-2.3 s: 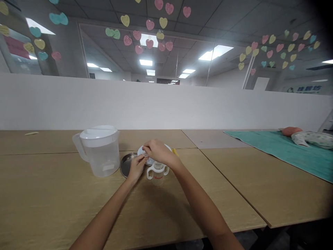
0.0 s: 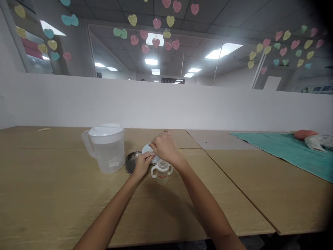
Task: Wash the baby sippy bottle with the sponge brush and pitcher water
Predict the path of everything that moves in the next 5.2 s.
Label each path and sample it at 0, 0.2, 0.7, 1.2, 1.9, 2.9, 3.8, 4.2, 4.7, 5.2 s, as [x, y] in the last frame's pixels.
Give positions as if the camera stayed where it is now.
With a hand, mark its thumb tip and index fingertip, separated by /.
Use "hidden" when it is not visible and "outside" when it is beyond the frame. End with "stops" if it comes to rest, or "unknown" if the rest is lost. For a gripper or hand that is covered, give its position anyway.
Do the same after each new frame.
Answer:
thin wire straw brush: hidden [155, 149] [155, 146] [166, 129] [166, 149] [153, 156] [153, 156] hidden hidden hidden
clear straw with connector: [152, 154] [154, 154] [154, 154] [154, 156] [155, 156] hidden [155, 145] [154, 147] [156, 145] [159, 146]
left hand: [155, 155]/[156, 159] [155, 155]/[158, 158] [156, 155]/[158, 157] [155, 157]/[157, 161] [155, 157]/[157, 158] [142, 162]/[144, 160] [139, 165]/[142, 163] [139, 165]/[142, 164] [140, 162]/[141, 161] [142, 160]/[142, 159]
right hand: [151, 144]/[155, 148] [153, 141]/[157, 147] [157, 136]/[160, 144] [175, 122]/[173, 126] [173, 145]/[175, 144] [162, 155]/[159, 155] [155, 147]/[153, 149] [154, 151]/[152, 152] [155, 147]/[154, 149] [159, 149]/[157, 149]

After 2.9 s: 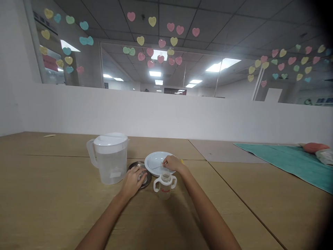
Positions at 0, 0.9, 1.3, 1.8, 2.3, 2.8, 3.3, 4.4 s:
white bottle collar with nipple: [142, 177] [143, 178] [143, 179] [144, 176] [144, 173] [149, 167] [145, 161] [165, 172]
left hand: [146, 173]/[148, 171] [142, 176]/[145, 174] [142, 176]/[145, 175] [144, 173]/[144, 172] [145, 171]/[145, 170] [149, 166]/[148, 164] [141, 154]/[139, 155] [166, 185]/[161, 166]
right hand: [165, 166]/[163, 166] [160, 159]/[158, 161] [159, 162]/[156, 164] [160, 159]/[159, 160] [164, 160]/[162, 160] [166, 177]/[160, 161] [141, 169]/[139, 158] [161, 173]/[163, 167]

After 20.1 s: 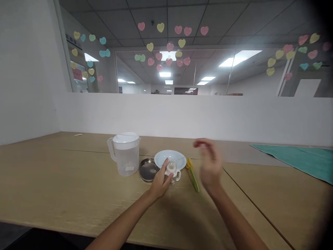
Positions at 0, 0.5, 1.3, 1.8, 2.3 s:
left hand: [172, 174]/[167, 159] [176, 180]/[166, 160] stops
right hand: [191, 148]/[187, 143] [171, 158]/[167, 159] [169, 166]/[171, 157] [169, 164]/[173, 158] [186, 164]/[181, 154]

